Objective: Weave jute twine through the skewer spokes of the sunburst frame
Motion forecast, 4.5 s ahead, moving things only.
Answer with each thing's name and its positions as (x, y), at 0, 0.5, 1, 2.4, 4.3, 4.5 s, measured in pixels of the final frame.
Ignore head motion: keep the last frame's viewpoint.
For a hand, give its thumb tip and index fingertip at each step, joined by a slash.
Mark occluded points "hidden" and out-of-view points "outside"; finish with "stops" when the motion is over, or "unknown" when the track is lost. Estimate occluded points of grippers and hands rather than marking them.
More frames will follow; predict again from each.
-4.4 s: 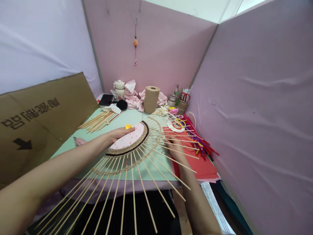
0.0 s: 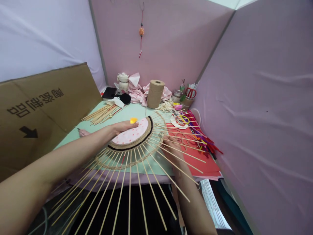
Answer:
sunburst fan frame with skewer spokes: hidden (136, 142) (138, 143) (144, 141) hidden hidden
jute twine strand: (177, 140) (176, 141) (175, 141) (174, 137) (173, 133) (173, 133)

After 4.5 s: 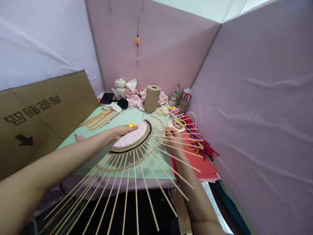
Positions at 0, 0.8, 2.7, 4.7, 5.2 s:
jute twine strand: (170, 137) (175, 143) hidden (171, 146) (172, 146)
pink hot glue gun: (80, 138) (80, 138) (80, 117) hidden (82, 137)
right hand: (166, 129)/(165, 131) (175, 138)/(175, 136) unknown

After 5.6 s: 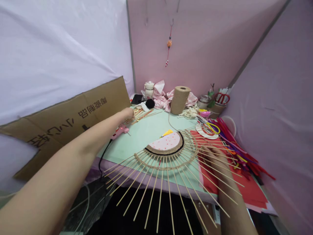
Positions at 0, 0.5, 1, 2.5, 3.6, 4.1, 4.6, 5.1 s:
sunburst fan frame with skewer spokes: (166, 155) (167, 155) (170, 153) (166, 132) (154, 144) (156, 145) (190, 131) (179, 115)
jute twine strand: (202, 152) (202, 152) (206, 149) (206, 144) (211, 143) (210, 143) (210, 145) (210, 147)
right hand: (203, 147)/(202, 148) (202, 147)/(202, 147) (206, 144)/(206, 146) (209, 112)/(211, 107) (241, 109)/(237, 110) (235, 108)/(234, 112) unknown

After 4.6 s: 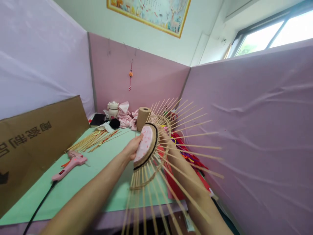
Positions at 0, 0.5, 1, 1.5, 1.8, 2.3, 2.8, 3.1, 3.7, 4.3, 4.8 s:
sunburst fan frame with skewer spokes: (155, 148) (145, 135) (141, 132) (142, 135) (143, 134) (143, 135) (138, 128) (145, 127) (156, 126) (156, 128) (155, 129)
jute twine strand: (171, 157) (172, 158) (164, 166) (162, 164) (162, 164) (160, 165) (173, 163) stops
left hand: (144, 135)/(149, 138) (130, 139)/(131, 139) (140, 147)/(136, 142) (141, 150)/(139, 144) (142, 150)/(139, 144) (143, 151)/(140, 145) (136, 145)/(131, 139) (141, 143)/(137, 138) (131, 143)/(130, 141) (145, 114)/(145, 115) (143, 114)/(143, 115)

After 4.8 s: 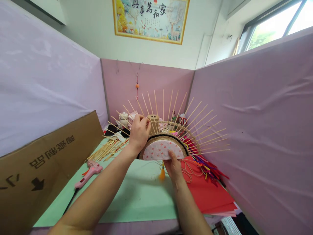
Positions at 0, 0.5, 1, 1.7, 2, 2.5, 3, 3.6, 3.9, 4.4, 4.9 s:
sunburst fan frame with skewer spokes: (163, 136) (166, 135) (166, 135) (168, 134) (168, 134) (168, 135) (169, 135) (167, 134) (166, 133) (172, 132) (174, 131)
jute twine strand: (188, 170) (190, 170) (190, 170) (190, 171) (190, 171) (191, 171) (191, 172) (169, 171) (169, 171) (174, 176) (163, 180)
left hand: (149, 122)/(150, 123) (141, 122)/(141, 121) (144, 124)/(145, 125) (134, 122)/(135, 120) (142, 128)/(142, 128) (143, 129)/(142, 130) (127, 138)/(126, 136) (79, 156)/(74, 154) (117, 145)/(122, 140) (129, 153)/(133, 150) (119, 152)/(119, 154)
right hand: (169, 150)/(171, 146) (172, 150)/(174, 147) (172, 151)/(174, 147) (176, 149)/(177, 146) (176, 149)/(178, 145) (176, 149)/(176, 146) (178, 149)/(178, 145) (176, 147)/(175, 143) (179, 140)/(179, 137) (182, 141)/(182, 138) (185, 141)/(185, 136)

